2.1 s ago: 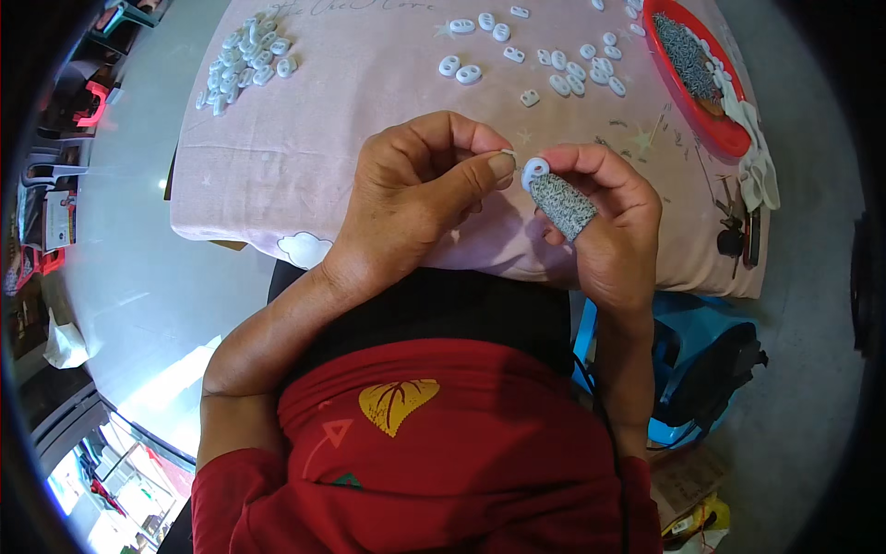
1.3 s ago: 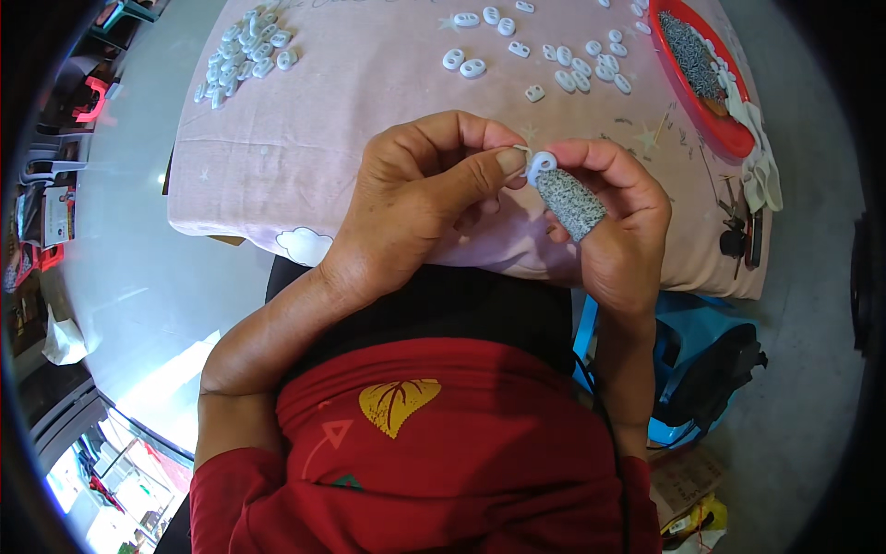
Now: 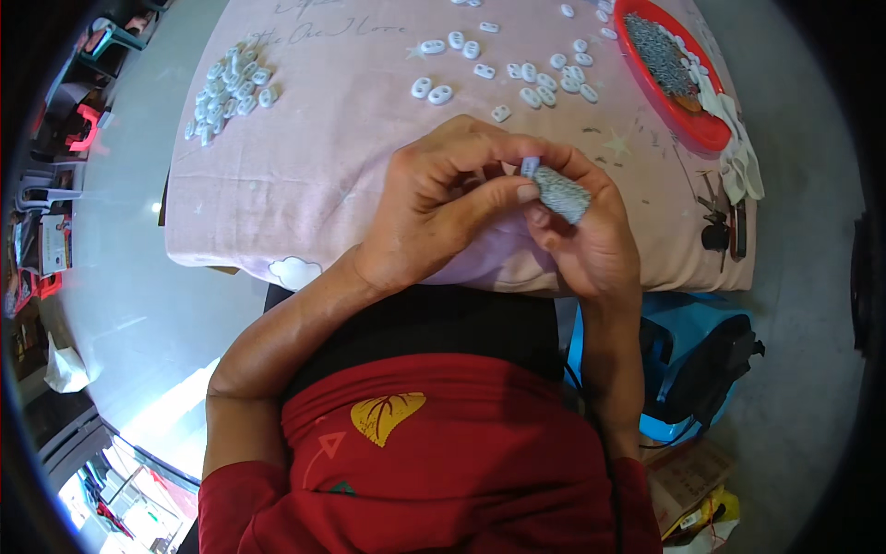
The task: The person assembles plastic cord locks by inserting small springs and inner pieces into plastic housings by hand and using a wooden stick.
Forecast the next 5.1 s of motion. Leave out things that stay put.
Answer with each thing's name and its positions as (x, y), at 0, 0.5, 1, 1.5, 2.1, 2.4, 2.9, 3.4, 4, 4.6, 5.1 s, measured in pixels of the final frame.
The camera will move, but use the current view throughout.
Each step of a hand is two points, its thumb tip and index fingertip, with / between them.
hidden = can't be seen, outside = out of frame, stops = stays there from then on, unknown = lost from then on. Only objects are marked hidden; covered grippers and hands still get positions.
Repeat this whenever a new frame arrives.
white oval cord lock housing: (530, 168) (511, 149) (508, 153) (512, 156) (509, 153) (509, 152) (510, 156) (509, 153) (503, 150) (501, 145) (510, 154)
thin wooden stick: (627, 122) (632, 118) (611, 125) (576, 131) (545, 137) (554, 132) (553, 137) (554, 140) (551, 140) (559, 139) (587, 137)
left hand: (518, 197)/(535, 152) (502, 173)/(512, 135) (502, 175)/(519, 131) (503, 176)/(517, 138) (504, 173)/(519, 138) (501, 172)/(517, 136) (502, 173)/(520, 139) (499, 171)/(518, 138) (498, 164)/(509, 133) (497, 163)/(508, 133) (500, 174)/(509, 138)
right hand: (546, 176)/(528, 154) (632, 140)/(636, 132) (631, 139)/(633, 126) (579, 142)/(570, 127) (543, 148)/(540, 135) (552, 140)/(552, 130) (545, 148)/(545, 134) (549, 150)/(550, 134) (554, 153)/(554, 135) (562, 148)/(561, 135) (635, 144)/(638, 123)

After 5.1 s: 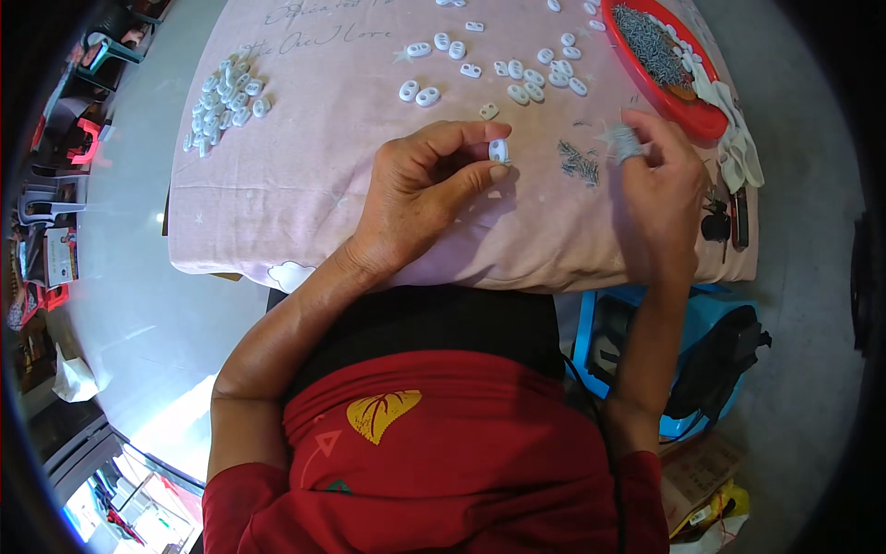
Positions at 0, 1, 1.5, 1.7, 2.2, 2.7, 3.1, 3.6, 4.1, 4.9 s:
white oval cord lock housing: (498, 151) (505, 164) (526, 140) stops
small white cord lock inner piece: hidden hidden hidden hidden (451, 154) (451, 154) (454, 161) (485, 176) (478, 171) (479, 190)
thin wooden stick: (580, 132) (622, 131) stops
small metal spring: hidden hidden hidden (534, 168) (538, 202) (530, 177) (510, 175) (496, 187) (492, 186) (494, 195)
left hand: (493, 172)/(502, 135) (501, 186)/(505, 148) (482, 123)/(485, 87) (520, 178)/(522, 176) (522, 214)/(528, 221) (437, 161)/(434, 147) (449, 172)/(442, 158) (469, 182)/(484, 170) (469, 179)/(479, 173) (470, 183)/(482, 165)
right hand: (630, 137)/(633, 115) (525, 177)/(527, 165) (556, 167)/(559, 155) (546, 177)/(549, 165) (536, 217)/(543, 202) (541, 189)/(542, 173) (520, 191)/(519, 176) (513, 205)/(506, 179) (516, 209)/(510, 182) (515, 215)/(509, 191)

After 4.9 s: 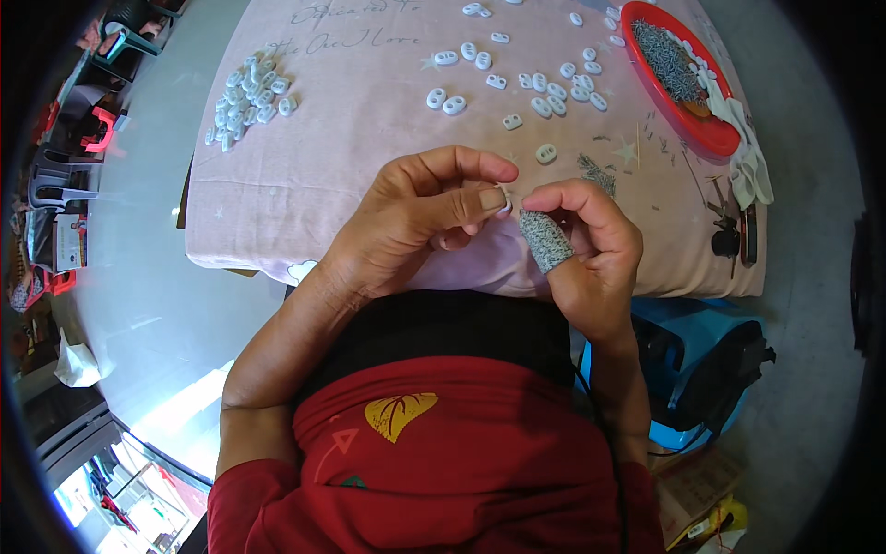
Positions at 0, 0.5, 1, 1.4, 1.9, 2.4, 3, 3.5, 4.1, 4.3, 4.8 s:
small white cord lock inner piece: (503, 199) (509, 209) (511, 216) (508, 219) (508, 224) (504, 219) (506, 221) (500, 219) (492, 204) stops
left hand: (494, 192)/(505, 175) (498, 211)/(512, 186) (495, 220)/(507, 200) (494, 224)/(506, 205) (492, 230)/(504, 211) (494, 222)/(503, 209) (500, 223)/(507, 214) (496, 222)/(503, 213) (493, 203)/(496, 198) stops
right hand: (535, 225)/(531, 202) (535, 232)/(534, 207) (529, 234)/(533, 215) (526, 237)/(533, 220) (523, 242)/(526, 224) (525, 240)/(526, 222) (529, 239)/(521, 216) (525, 231)/(513, 215) (514, 222)/(512, 203) (519, 222)/(512, 205) (512, 225)/(507, 209)

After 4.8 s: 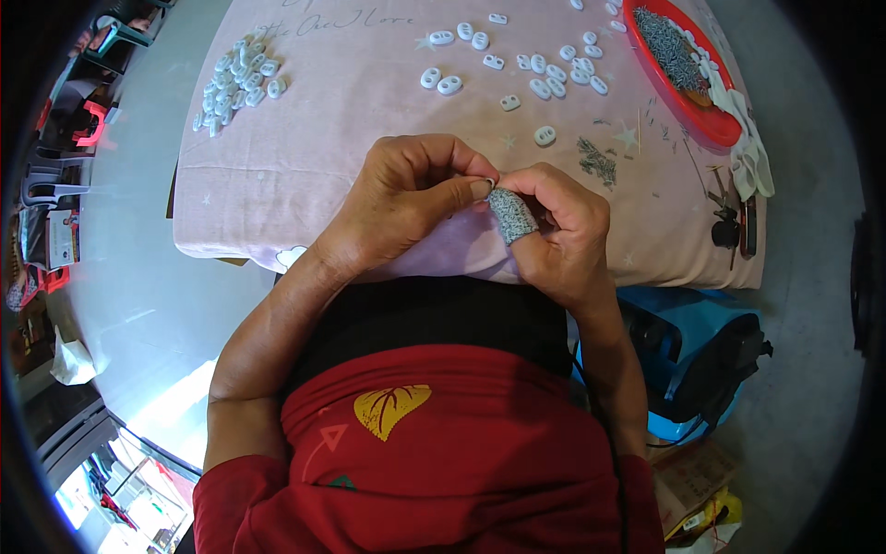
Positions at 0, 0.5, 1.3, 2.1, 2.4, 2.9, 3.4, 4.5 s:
white oval cord lock housing: (544, 136) (544, 136) (544, 136) (520, 167) (521, 167) (507, 162) (524, 160) (515, 160)
small white cord lock inner piece: (491, 186) (489, 184) (488, 185) (480, 162) (480, 160) (479, 158) (486, 161) (487, 160)
small metal spring: (496, 186) (496, 184) hidden (493, 163) (493, 162) (491, 160) (499, 160) (498, 164)
left hand: (485, 191)/(493, 185) (486, 183)/(492, 176) (486, 184)/(493, 177) (472, 160)/(479, 152) (472, 157)/(479, 149) (469, 155)/(478, 148) (474, 160)/(480, 151) (480, 166)/(480, 157)
right hand: (509, 210)/(505, 193) (510, 207)/(505, 187) (522, 207)/(512, 188) (529, 183)/(521, 157) (525, 185)/(521, 161) (529, 186)/(518, 156) (540, 169)/(526, 152) (529, 171)/(520, 154)

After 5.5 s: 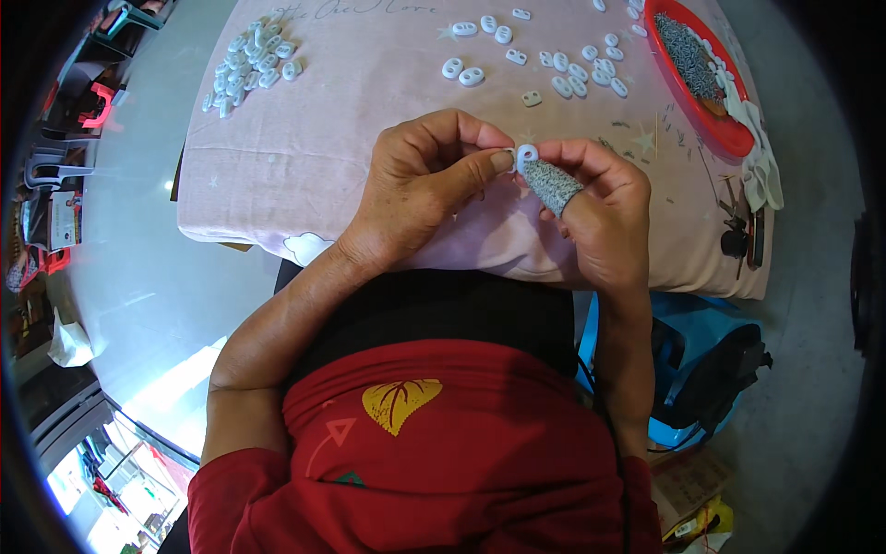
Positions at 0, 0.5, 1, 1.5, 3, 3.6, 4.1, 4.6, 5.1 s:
right hand: (536, 173)/(529, 150) (538, 172)/(528, 151) (545, 166)/(530, 145) (541, 171)/(527, 144) (548, 181)/(533, 151) (548, 176)/(537, 147) (533, 188)/(534, 152) (521, 192)/(538, 144) (533, 188)/(545, 140)

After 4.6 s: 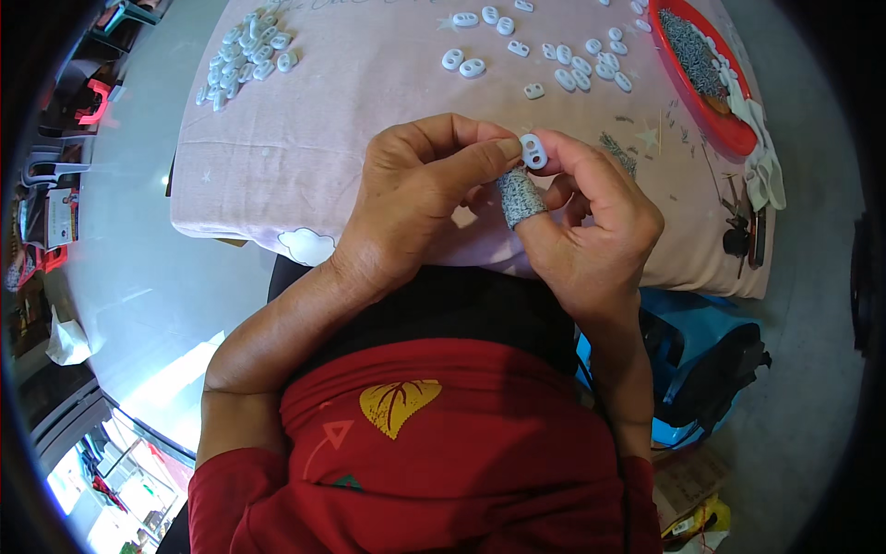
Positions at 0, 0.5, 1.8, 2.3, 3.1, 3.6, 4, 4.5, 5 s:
white oval cord lock housing: (533, 151) (534, 145) (533, 151) (535, 162) (537, 179) (540, 178) (532, 180) (525, 186) hidden
left hand: (504, 151)/(510, 149) (509, 139)/(514, 149) (505, 148)/(510, 161) (523, 149)/(523, 164) (520, 168)/(523, 176) (523, 168)/(525, 184) (519, 171)/(516, 185) stops
right hand: (523, 187)/(541, 138) (534, 184)/(548, 134) (530, 181)/(544, 138) (536, 190)/(542, 141) (556, 201)/(545, 156) (549, 198)/(540, 146) (550, 197)/(547, 175) (554, 190)/(558, 189) (545, 190)/(552, 190)

